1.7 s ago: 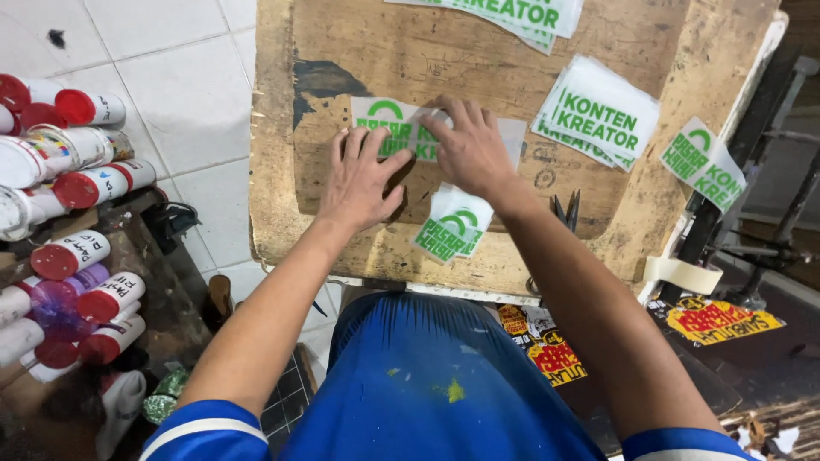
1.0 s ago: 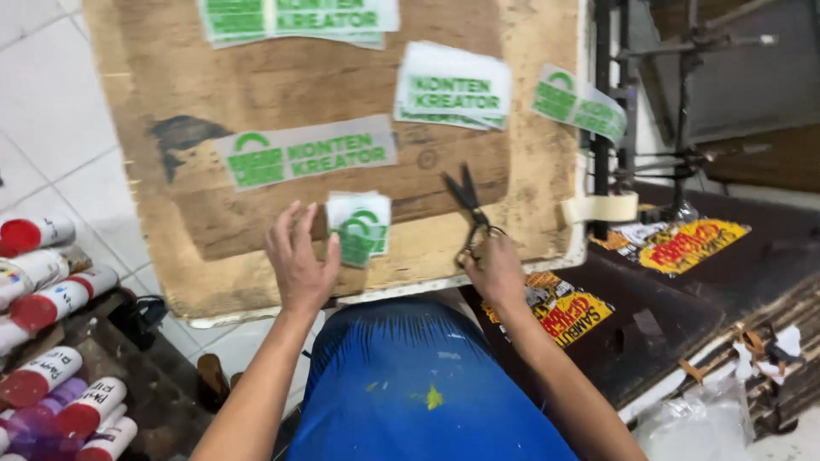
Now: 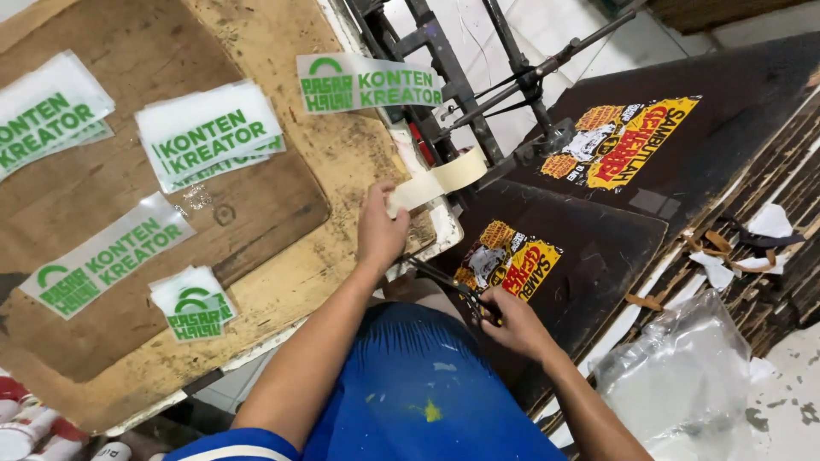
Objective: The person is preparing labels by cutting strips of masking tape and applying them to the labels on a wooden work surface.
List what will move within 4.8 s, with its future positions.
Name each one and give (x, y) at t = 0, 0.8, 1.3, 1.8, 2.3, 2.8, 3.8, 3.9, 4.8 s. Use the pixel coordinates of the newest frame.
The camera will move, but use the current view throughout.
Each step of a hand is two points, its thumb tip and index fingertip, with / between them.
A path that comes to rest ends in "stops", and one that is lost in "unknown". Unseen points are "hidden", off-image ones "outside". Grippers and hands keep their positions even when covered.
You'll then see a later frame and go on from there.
black scissors: (459, 289) (426, 258) (419, 255) (415, 255) (410, 253) (345, 250) (229, 235) stops
small strip of masking tape: hidden hidden hidden hidden (377, 214) (292, 260) (34, 311) (3, 299) (35, 288)
left hand: (405, 211)/(393, 187) (387, 213)/(383, 215) (386, 212)/(385, 212) (386, 216)/(384, 214) (380, 217)/(378, 216) (288, 271)/(296, 258) (38, 354)/(39, 330) (23, 349)/(10, 336) (77, 316)/(33, 304)
right hand: (480, 325)/(481, 302) (431, 278)/(437, 292) (418, 268)/(428, 279) (415, 267)/(426, 283) (410, 272)/(425, 281) (364, 283)/(362, 260) (57, 293)/(60, 287) (21, 284)/(30, 274) (52, 264)/(60, 269)

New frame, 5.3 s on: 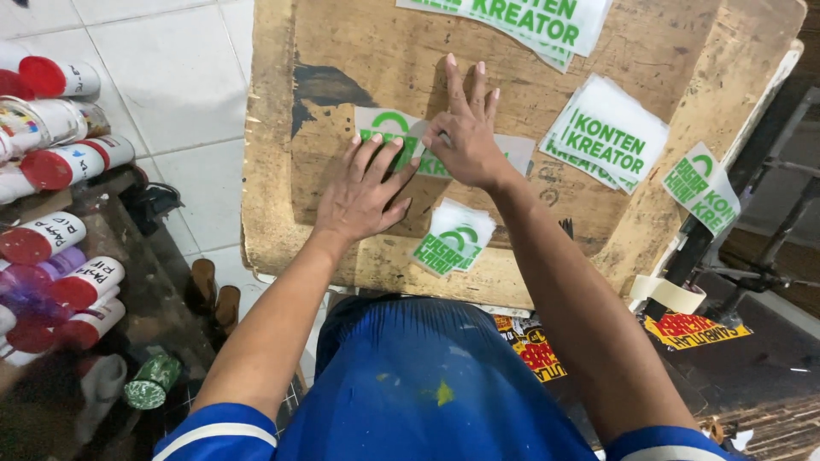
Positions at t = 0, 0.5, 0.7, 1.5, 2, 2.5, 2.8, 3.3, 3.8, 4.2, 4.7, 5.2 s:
Pasar Halal logo label: (387, 136) (387, 136) (386, 137) (383, 149) outside outside outside stops
Konten Kreator text label: (474, 152) (474, 154) (473, 156) (470, 153) (510, 8) (532, 5) stops
Pasar Halal logo label: (448, 243) (448, 243) (448, 243) (448, 243) (448, 243) (448, 243) (448, 243) (448, 243) (451, 240) (450, 237) (451, 234) (389, 168)
Konten Kreator text label: (607, 133) (607, 133) (607, 133) (607, 133) (607, 133) (607, 133) (607, 133) (600, 133) (604, 135) (587, 199) (540, 225) (479, 172)
small strip of masking tape: (419, 150) (420, 146) (418, 147) (417, 155) (449, 3) outside stops
left hand: (407, 196)/(417, 159) (405, 196)/(414, 160) (405, 194)/(413, 160) (365, 185)/(332, 143) (370, 179)/(334, 139) (372, 176)/(338, 138) (373, 184)/(347, 143) (426, 249)/(422, 228) (467, 256)/(469, 233) (464, 267)/(467, 240) (451, 268)/(456, 242) (399, 176)/(389, 135)
right hand: (427, 136)/(437, 148) (423, 137)/(441, 124) (438, 113)/(463, 103) (475, 174)/(491, 136) (530, 32)/outside (539, 36)/outside (611, 130)/(627, 105) (615, 159)/(645, 132) (625, 159)/(642, 145) (605, 231)/(613, 214) (553, 257)/(562, 243) (492, 185)/(514, 160)

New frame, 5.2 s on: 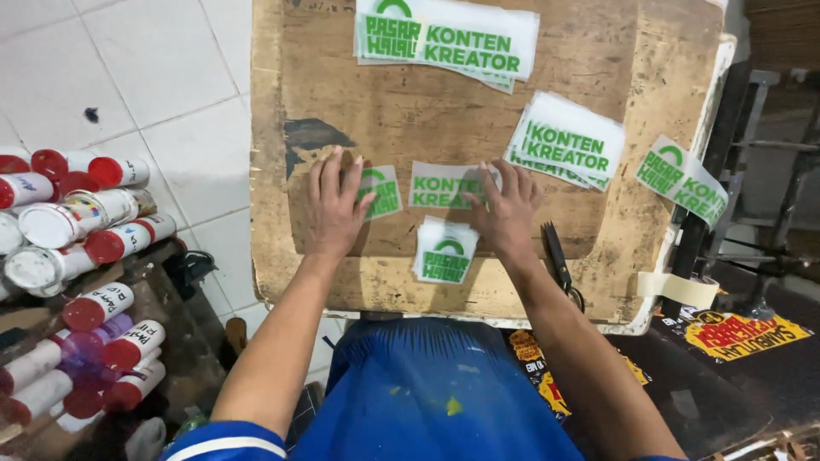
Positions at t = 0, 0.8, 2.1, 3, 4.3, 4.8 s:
left hand: (375, 192)/(362, 158) (387, 236)/(388, 194) stops
right hand: (465, 193)/(478, 168) (439, 233)/(442, 194) stops

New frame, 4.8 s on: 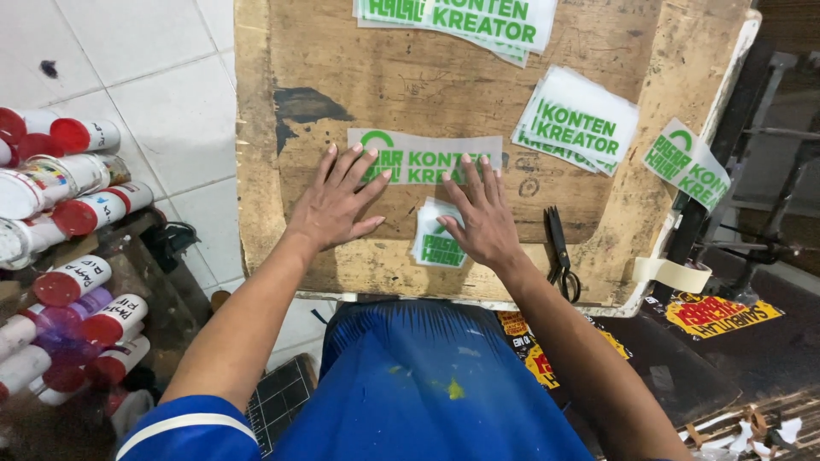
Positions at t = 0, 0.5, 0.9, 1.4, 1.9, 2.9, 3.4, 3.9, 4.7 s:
black scissors: (560, 257) (560, 257) (560, 257) (572, 236) (542, 246) (669, 335) (677, 326) (667, 325) (623, 305)
small strip of masking tape: hidden hidden hidden hidden hidden hidden hidden (637, 274) (570, 282)
left hand: (383, 219)/(388, 175) (393, 205)/(384, 170) (416, 258)/(404, 230) (638, 284)/(639, 270) (641, 278)/(634, 278) (640, 282)/(633, 275) (637, 276)/(629, 272) (640, 280)/(632, 277) (571, 285)/(565, 278)
right hand: (437, 215)/(443, 176) (433, 206)/(447, 176) (604, 301)/(609, 296) (578, 302)/(582, 292) (541, 288)/(547, 284) (657, 347)/(642, 360) (660, 334)/(645, 348) (647, 331)/(635, 347) (594, 332)/(609, 316)

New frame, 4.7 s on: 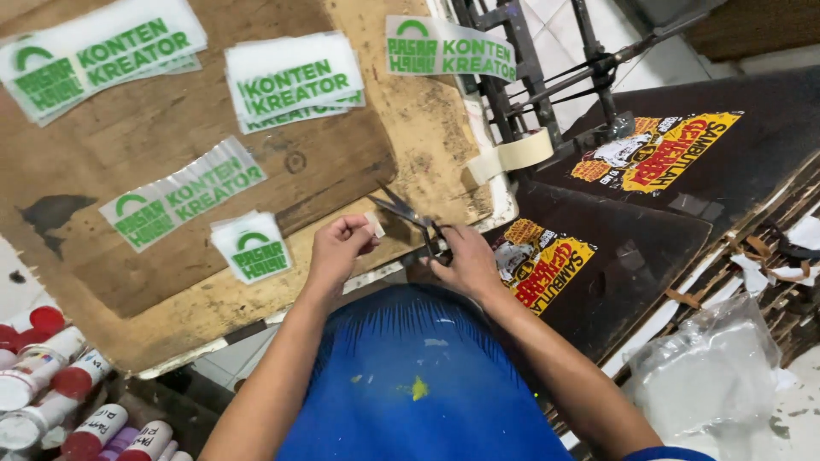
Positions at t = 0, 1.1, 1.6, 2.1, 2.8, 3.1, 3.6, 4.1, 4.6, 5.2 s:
black scissors: (418, 220) (298, 189) stops
Konten Kreator text label: (211, 181) (211, 181) (211, 181) (210, 178) (215, 179) (215, 179) (210, 179) (209, 179) (200, 179) (192, 181)
small strip of masking tape: (374, 225) (175, 251) (110, 170) (165, 221) (183, 219) (188, 218) (188, 217) (193, 217) (188, 217) (185, 215)
left hand: (373, 229)/(370, 224) (131, 276)/(127, 245) (160, 254)/(135, 227) (160, 254)/(138, 224) (162, 253)/(138, 222) (161, 254)/(139, 222) (164, 253)/(142, 222) stops
right hand: (427, 260)/(440, 236) (182, 241)/(179, 241) (106, 159)/(119, 161) (179, 220)/(164, 209) (209, 214)/(186, 212) (213, 213)/(191, 209) (212, 216)/(188, 211) (217, 216)/(192, 210) (213, 216)/(187, 210) (207, 216)/(186, 211)

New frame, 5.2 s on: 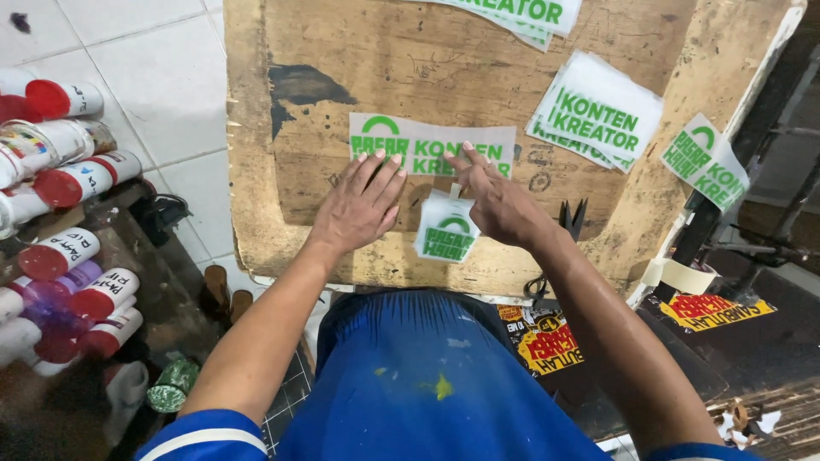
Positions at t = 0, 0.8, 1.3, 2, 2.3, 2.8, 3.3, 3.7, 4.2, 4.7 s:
Konten Kreator text label: (463, 151) (464, 151) (460, 149) (461, 148) (462, 150) (462, 150) (461, 150) (461, 150) (461, 168) (460, 170)
small strip of masking tape: (455, 190) (454, 190) (430, 153) (409, 152) (409, 151) (411, 148) (410, 149) (410, 146) (413, 161) (415, 166)
left hand: (398, 205)/(408, 171) (397, 204)/(409, 172) (396, 203)/(407, 174) (394, 207)/(406, 171) (394, 206)/(406, 171) (392, 208)/(405, 173) (394, 207)/(406, 170) (394, 207)/(405, 171) (394, 205)/(404, 175) (345, 152)/(320, 110)
right hand: (476, 205)/(464, 189) (476, 207)/(460, 188) (437, 150)/(449, 148) (414, 145)/(420, 149) (416, 145)/(421, 147) (405, 146)/(421, 147) (410, 126)/(438, 115) (400, 146)/(440, 109) (420, 175)/(437, 118) (445, 189)/(448, 146)

